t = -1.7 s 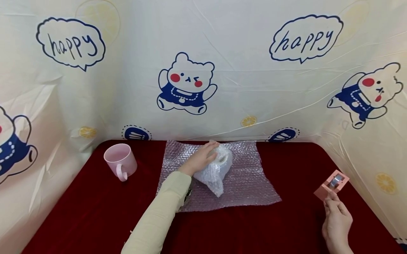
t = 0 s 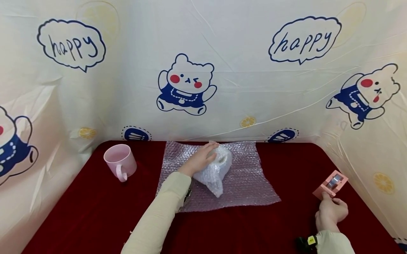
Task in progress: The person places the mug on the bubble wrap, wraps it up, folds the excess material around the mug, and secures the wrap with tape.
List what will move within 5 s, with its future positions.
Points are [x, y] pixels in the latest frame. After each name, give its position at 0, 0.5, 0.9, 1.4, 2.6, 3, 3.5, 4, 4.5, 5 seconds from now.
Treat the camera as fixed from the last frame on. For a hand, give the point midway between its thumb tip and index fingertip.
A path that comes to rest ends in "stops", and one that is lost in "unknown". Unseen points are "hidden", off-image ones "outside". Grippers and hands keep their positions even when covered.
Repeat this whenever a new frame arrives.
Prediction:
strip of clear tape: hidden hidden [326, 194] hidden [246, 163] [220, 158] [215, 156] [213, 156] [214, 154] [216, 147]

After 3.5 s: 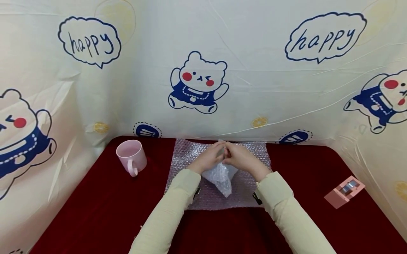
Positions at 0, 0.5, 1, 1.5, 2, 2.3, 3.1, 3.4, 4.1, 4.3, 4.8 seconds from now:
strip of clear tape: [225, 155] [223, 155] [224, 153] [226, 146] [227, 147] [227, 149] stops
left hand: [221, 149] [219, 151] [220, 149] [219, 152] [221, 151] [220, 154] [219, 151] [221, 154] [222, 159] stops
right hand: [217, 159] [215, 160] [218, 157] [224, 149] stops

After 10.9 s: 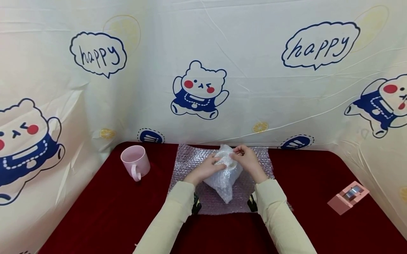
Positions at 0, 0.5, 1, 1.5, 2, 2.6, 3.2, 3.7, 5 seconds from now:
white mug in bubble wrap: [224, 174] [224, 175] [224, 174] [223, 173] [223, 173] [223, 172] [230, 165] [263, 162] [300, 173]
left hand: [218, 161] [221, 157] [221, 159] [213, 157] [208, 154] [208, 153] [213, 147] [244, 149] [282, 164]
right hand: [227, 154] [227, 154] [229, 153] [236, 158] [234, 162] [232, 161] [239, 151] [260, 145] [297, 159]

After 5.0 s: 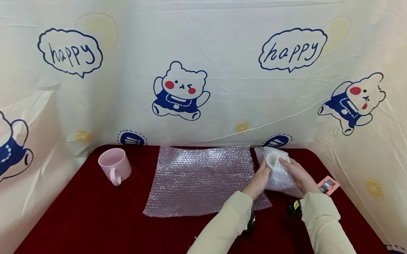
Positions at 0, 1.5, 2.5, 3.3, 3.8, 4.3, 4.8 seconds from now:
left hand: [262, 163] [242, 164] [141, 160] [103, 173] stops
right hand: [276, 157] [280, 159] [272, 172] [258, 197] [257, 196] [255, 198] [253, 201]

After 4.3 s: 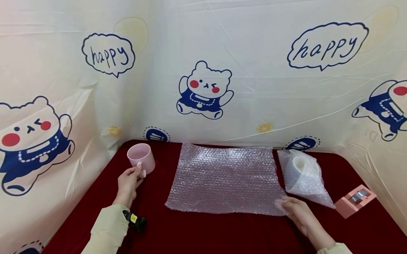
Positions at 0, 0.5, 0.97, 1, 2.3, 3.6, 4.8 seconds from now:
pink mug: [141, 159] [140, 160] [144, 155] [145, 155] [209, 158] [227, 168] [226, 167]
left hand: [135, 166] [132, 166] [135, 162] [136, 161] [194, 166] [210, 175] [209, 172]

